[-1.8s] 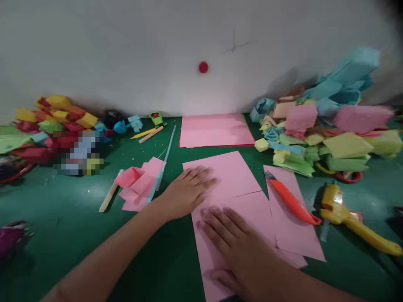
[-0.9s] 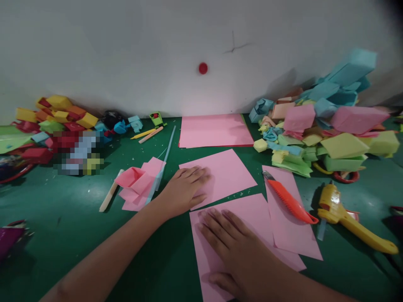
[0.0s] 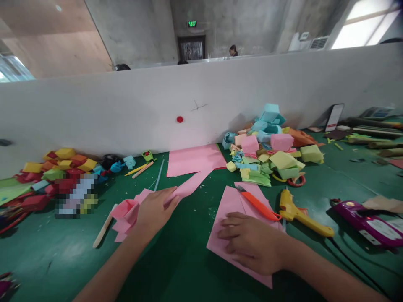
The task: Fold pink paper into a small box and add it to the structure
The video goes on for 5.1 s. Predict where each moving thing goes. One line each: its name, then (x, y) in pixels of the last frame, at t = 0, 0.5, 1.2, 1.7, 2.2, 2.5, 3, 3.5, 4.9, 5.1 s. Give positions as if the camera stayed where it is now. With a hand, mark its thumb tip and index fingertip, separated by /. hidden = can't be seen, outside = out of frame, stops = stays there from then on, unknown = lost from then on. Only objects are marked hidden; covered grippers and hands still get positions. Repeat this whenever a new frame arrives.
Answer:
pink paper sheet: (188, 186) (193, 204) (201, 202) (201, 198) (202, 204) (203, 202) (196, 199) (201, 202) (201, 221) (201, 222)
pink paper sheet: (242, 231) (255, 218) stops
left hand: (178, 196)/(176, 190) (187, 216)/(190, 208) (193, 214)/(190, 194) (188, 211)/(185, 189) (175, 207)/(178, 204) (183, 209)/(180, 196) (175, 206)/(176, 195) (191, 222)/(197, 209) (188, 202)/(195, 191) (193, 208)/(203, 194)
right hand: (234, 259)/(225, 259) (254, 241)/(244, 240) (203, 222)/(201, 201) (207, 223)/(201, 202) (210, 225)/(203, 207) (211, 224)/(205, 204) (219, 217)/(205, 204) (215, 223)/(204, 212) (216, 222)/(207, 223) (214, 222)/(207, 225)

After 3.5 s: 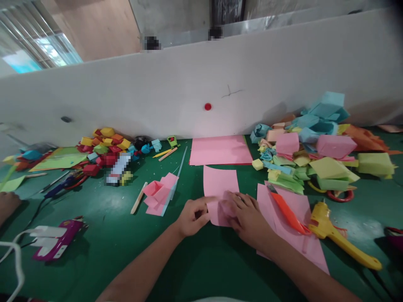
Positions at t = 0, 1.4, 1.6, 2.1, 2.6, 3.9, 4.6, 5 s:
pink paper sheet: (222, 195) (220, 211) (219, 212) (224, 217) (225, 218) (224, 222) (227, 223) (228, 222)
left hand: (211, 213)/(217, 201) (208, 191)/(216, 182) (212, 198)/(224, 187) (223, 208)/(234, 197) (222, 208)/(230, 195) (228, 214)/(231, 206) (228, 216)/(229, 195) (229, 218)/(229, 196)
right hand: (232, 216)/(222, 203) (233, 216)/(225, 213) (232, 216)/(224, 216) (244, 211)/(232, 209) (241, 214)/(226, 193) (235, 214)/(228, 200) (239, 208)/(231, 203) (241, 203)/(231, 199)

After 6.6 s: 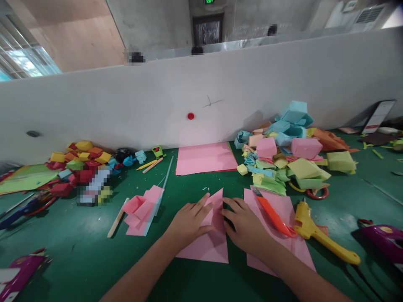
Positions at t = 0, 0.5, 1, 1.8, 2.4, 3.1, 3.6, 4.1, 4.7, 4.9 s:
pink paper sheet: (210, 232) (206, 232) (206, 231) (201, 217) (214, 207) (218, 209) stops
left hand: (215, 228)/(212, 204) (207, 230)/(209, 207) (197, 204)/(202, 202) (185, 198)/(183, 188) (201, 220)/(211, 215) (212, 247)/(220, 219) (210, 237)/(221, 211) (209, 236)/(222, 215) (200, 217)/(211, 206) (200, 220)/(211, 208)
right hand: (228, 220)/(219, 215) (228, 220)/(220, 216) (236, 204)/(229, 202) (233, 209)/(227, 206) (234, 211)/(228, 201) (227, 224)/(215, 201) (219, 223)/(218, 197) (227, 222)/(217, 202) (229, 222)/(215, 210) (230, 224)/(218, 216)

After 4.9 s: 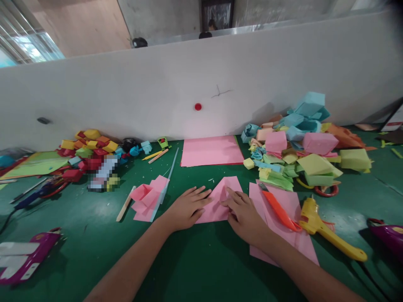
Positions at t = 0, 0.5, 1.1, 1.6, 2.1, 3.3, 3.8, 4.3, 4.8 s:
left hand: (204, 210)/(215, 199) (204, 210)/(215, 199) (204, 211)/(215, 199) (205, 213)/(216, 199) (202, 216)/(214, 201) (188, 222)/(192, 222) (196, 228)/(199, 225) (191, 240)/(202, 222) (194, 240)/(204, 226)

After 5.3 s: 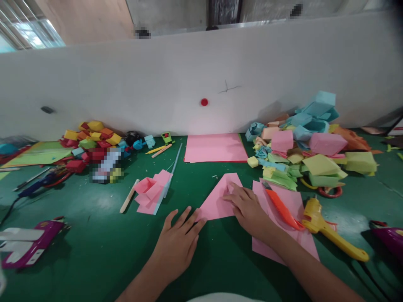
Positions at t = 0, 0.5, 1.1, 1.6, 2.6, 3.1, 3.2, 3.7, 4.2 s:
left hand: (196, 233)/(207, 220) (198, 234)/(206, 221) (198, 234)/(207, 221) (197, 234)/(207, 221) (192, 225)/(202, 222) (191, 223)/(198, 223) (191, 223)/(198, 224) (194, 224)/(197, 226) (195, 212)/(203, 208)
right hand: (237, 205)/(223, 197) (222, 222)/(202, 214) (224, 203)/(210, 190) (225, 190)/(216, 180) (226, 189)/(222, 176) (225, 189)/(221, 175) stops

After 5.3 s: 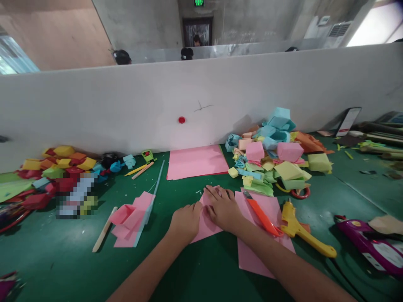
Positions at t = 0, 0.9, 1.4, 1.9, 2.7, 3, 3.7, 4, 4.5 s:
pink paper sheet: (211, 216) (208, 226) (205, 228) (203, 222) (209, 231) (215, 233) stops
orange utility knife: (262, 216) (262, 216) (262, 216) (261, 215) (225, 215) (222, 215) (218, 213) (218, 214) (214, 217)
left hand: (195, 214)/(197, 214) (190, 244)/(193, 244) (200, 246)/(199, 230) (202, 246)/(202, 233) (200, 255)/(207, 238) (203, 266)/(210, 238) stops
right hand: (208, 205)/(205, 190) (207, 211)/(202, 196) (209, 214)/(200, 202) (260, 220)/(260, 203) (232, 209)/(223, 210) (228, 221)/(220, 207) (222, 218)/(222, 213) (222, 218)/(222, 214) (219, 221)/(217, 216)

